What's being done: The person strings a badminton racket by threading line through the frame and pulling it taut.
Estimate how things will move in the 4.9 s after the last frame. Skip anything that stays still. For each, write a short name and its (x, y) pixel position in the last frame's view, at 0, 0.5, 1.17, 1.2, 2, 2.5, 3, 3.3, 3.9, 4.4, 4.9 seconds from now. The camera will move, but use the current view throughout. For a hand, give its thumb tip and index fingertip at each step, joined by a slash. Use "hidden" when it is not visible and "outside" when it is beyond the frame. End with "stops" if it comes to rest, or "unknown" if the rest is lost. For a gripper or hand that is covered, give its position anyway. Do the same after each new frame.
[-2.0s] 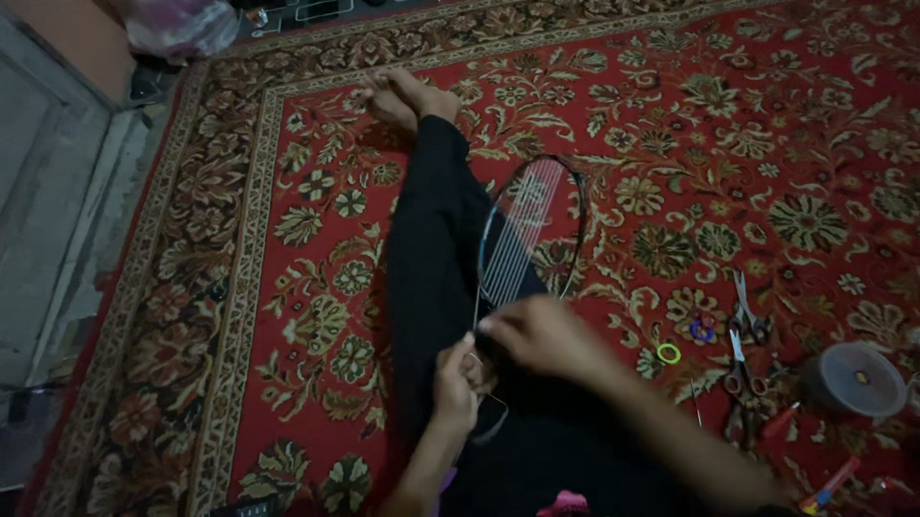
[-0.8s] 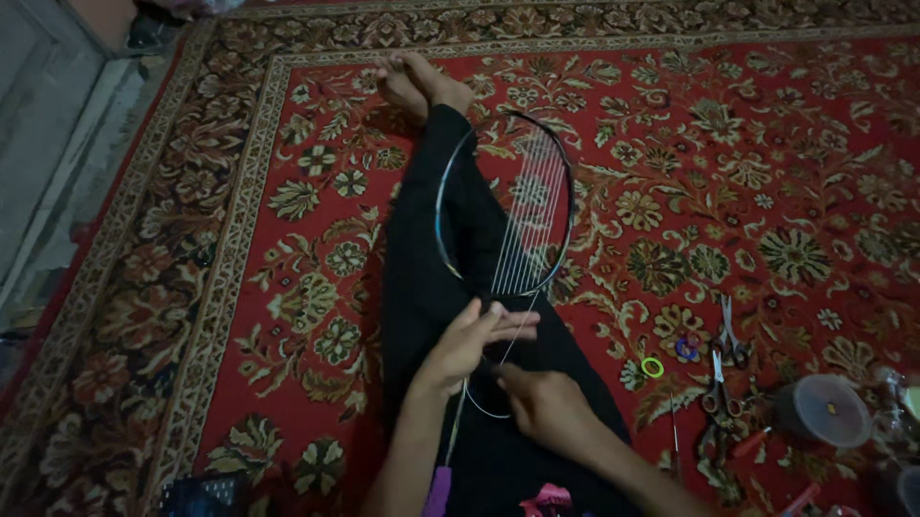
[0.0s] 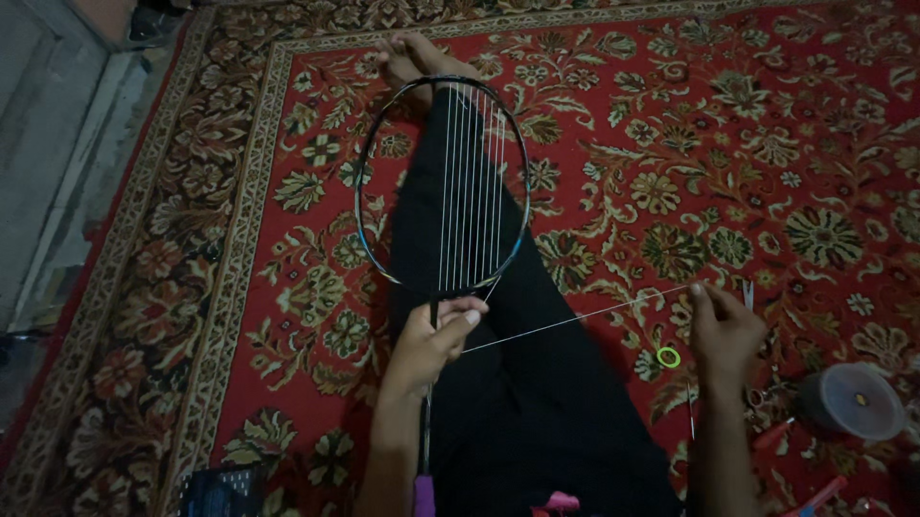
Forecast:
badminton racket with white strings: (443, 201) (509, 215) (513, 221) (514, 221) (495, 218) (466, 207) (473, 221) (483, 224) (495, 224) (503, 223) (475, 214)
left hand: (477, 314)/(489, 310) (522, 344)/(528, 334) (525, 344)/(532, 334) (525, 344)/(532, 334) (509, 325)/(494, 338) (469, 313)/(478, 315) (501, 329)/(512, 327) (508, 334)/(519, 333) (518, 335)/(526, 333) (529, 330)/(529, 322) (480, 325)/(496, 271)
right hand: (693, 288)/(699, 286) (554, 334)/(561, 320) (544, 327)/(544, 323) (544, 327)/(543, 322) (586, 312)/(582, 326) (603, 336)/(626, 366) (623, 295)/(605, 291) (554, 327)/(549, 328) (542, 323)/(536, 326) (537, 328)/(531, 315) (606, 361)/(621, 376)

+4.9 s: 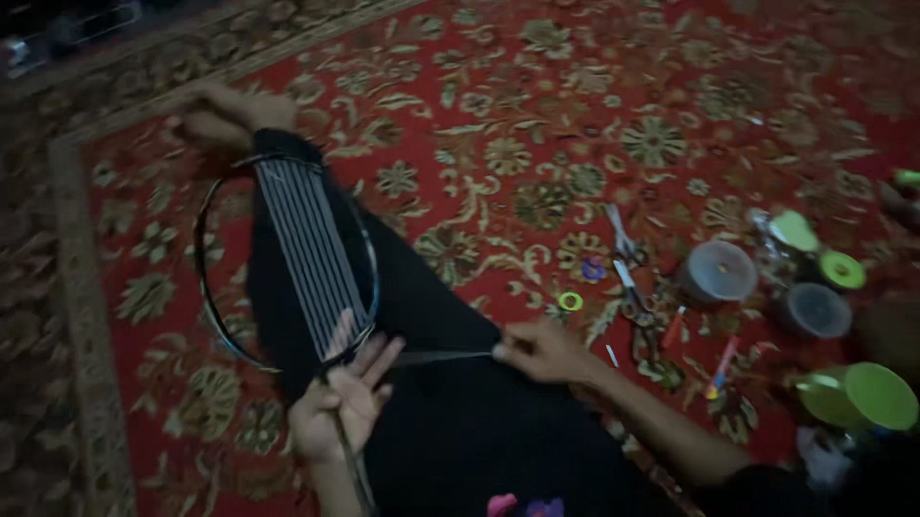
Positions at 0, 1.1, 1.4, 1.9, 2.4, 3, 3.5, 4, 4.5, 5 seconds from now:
badminton racket with white strings: (292, 276) (350, 330) (288, 350) (205, 401) stops
coil of neon yellow-green string: (569, 302) (548, 298) (497, 296) (454, 353) (447, 364) (445, 375) (450, 382) (447, 398) (447, 394) (409, 372)
left hand: (342, 389)/(348, 318) (322, 411)/(343, 400) (323, 413)/(295, 409) (388, 418)/(381, 379) (436, 389)/(437, 370) (433, 388)/(437, 372) (438, 392)/(443, 384) (421, 398)/(433, 398) (429, 392)/(439, 393) (412, 387)/(422, 367)
right hand: (496, 351)/(515, 358) (550, 294)/(558, 301) (500, 295)/(506, 295) (464, 355)/(467, 350) (464, 365)/(463, 363) (471, 358)/(470, 365) (452, 398)/(449, 385) (470, 361)/(466, 371) (455, 376)/(436, 369) (487, 364)/(493, 376)

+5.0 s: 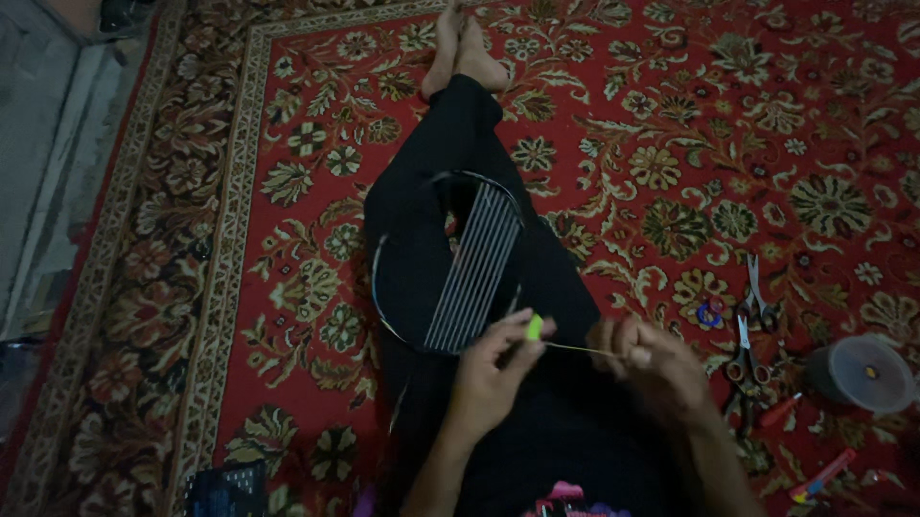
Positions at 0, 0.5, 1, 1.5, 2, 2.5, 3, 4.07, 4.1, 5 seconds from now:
coil of neon yellow-green string: (535, 329) (525, 332) (548, 341) (526, 324) (570, 381) (508, 315) (468, 312) (566, 386) (569, 386) (554, 353)
left hand: (538, 343)/(549, 329) (520, 340)/(526, 328) (539, 344)/(539, 334) (523, 337)/(535, 338) (558, 367)/(553, 381) (516, 334)/(520, 320) (459, 321)/(479, 314) (560, 376)/(553, 390) (563, 377)/(555, 392) (545, 358)/(550, 365)
right hand: (631, 351)/(630, 365) (565, 386)/(570, 402) (578, 352)/(564, 338) (611, 406)/(615, 418) (577, 361)/(567, 362) (604, 387)/(593, 395) (617, 426)/(615, 435) (565, 374)/(551, 367) (565, 374)/(551, 368) (553, 420)/(556, 374)

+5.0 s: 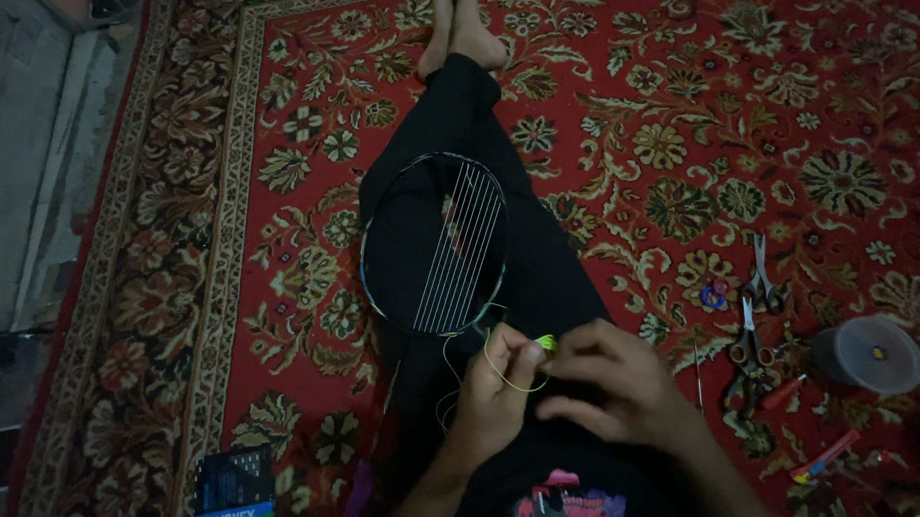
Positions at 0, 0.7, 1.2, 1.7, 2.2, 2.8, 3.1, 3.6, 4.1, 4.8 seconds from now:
coil of neon yellow-green string: (543, 345) (434, 325) (346, 295) (396, 295) (556, 312) (519, 299) (467, 280) (461, 285) (533, 312) (576, 328)
left hand: (535, 349)/(541, 357) (432, 330)/(439, 339) (336, 310)/(338, 278) (421, 318)/(417, 331) (580, 334)/(578, 293) (533, 316)/(541, 288) (484, 304)/(486, 276) (472, 303)/(479, 301) (549, 326)/(546, 326) (583, 344)/(573, 345)
right hand: (542, 412)/(544, 367) (761, 273)/(745, 272) (778, 282)/(765, 285) (782, 305)/(726, 307) (588, 356)/(587, 328) (735, 319)/(734, 310) (809, 305)/(813, 305) (717, 303)/(714, 312) (745, 337)/(668, 342) (674, 337)/(666, 288)

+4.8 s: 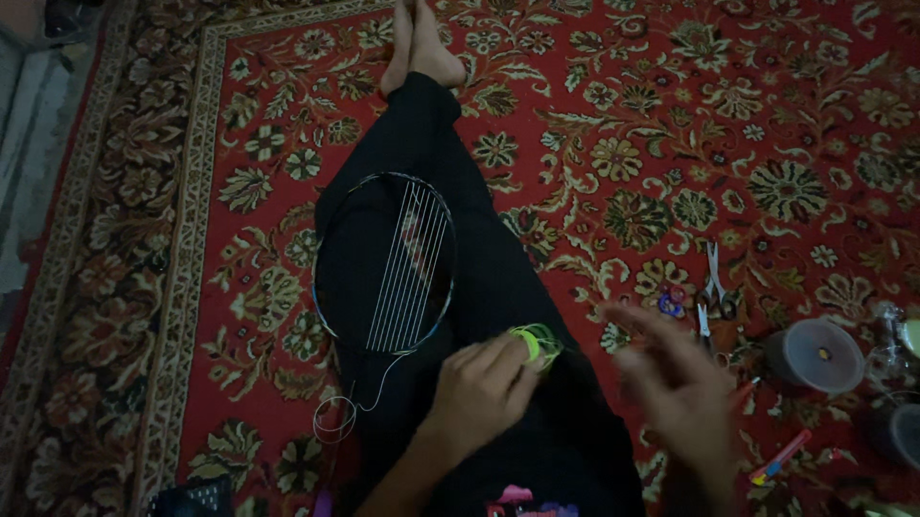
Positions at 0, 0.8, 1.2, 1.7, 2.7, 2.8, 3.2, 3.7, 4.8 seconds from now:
coil of neon yellow-green string: (529, 345) (439, 330) (406, 328) (484, 316) (543, 322) (544, 322) (542, 333) (544, 334) (465, 319)
left hand: (536, 361)/(527, 362) (447, 344)/(466, 333) (414, 328)/(429, 338) (514, 352)/(502, 315) (553, 372)/(552, 328) (553, 370)/(551, 327) (552, 368)/(548, 341) (552, 368)/(552, 344) (495, 345)/(484, 316)
right hand: (621, 351)/(614, 303) (622, 337)/(611, 338) (662, 319)/(653, 330) (661, 325)/(655, 302) (585, 357)/(578, 359) (582, 357)/(577, 358) (579, 360)/(577, 369) (583, 362)/(580, 368) (709, 316)/(709, 313)

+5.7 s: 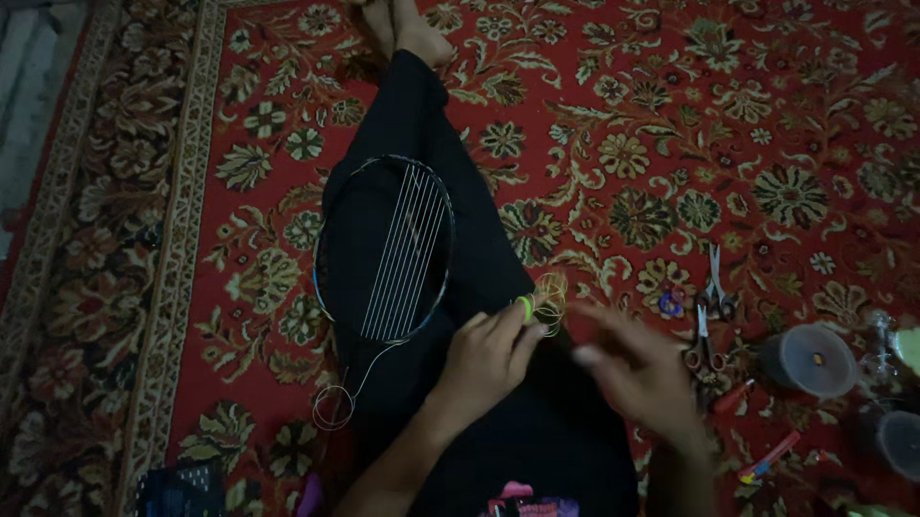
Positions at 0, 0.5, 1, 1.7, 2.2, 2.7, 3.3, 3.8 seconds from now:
coil of neon yellow-green string: (526, 309) (489, 307) (433, 303) (544, 346) (461, 302) (387, 311) (533, 353) (436, 329)
left hand: (542, 331)/(544, 301) (517, 341)/(508, 296) (437, 313)/(447, 309) (558, 369)/(551, 356) (483, 335)/(492, 291) (402, 327)/(419, 311) (532, 371)/(538, 338) (431, 348)/(446, 369)
right hand: (576, 351)/(569, 304) (613, 333)/(604, 327) (725, 313)/(718, 312) (559, 379)/(555, 315) (638, 349)/(624, 342) (717, 305)/(717, 302) (617, 338)/(603, 308) (605, 337)/(603, 324)

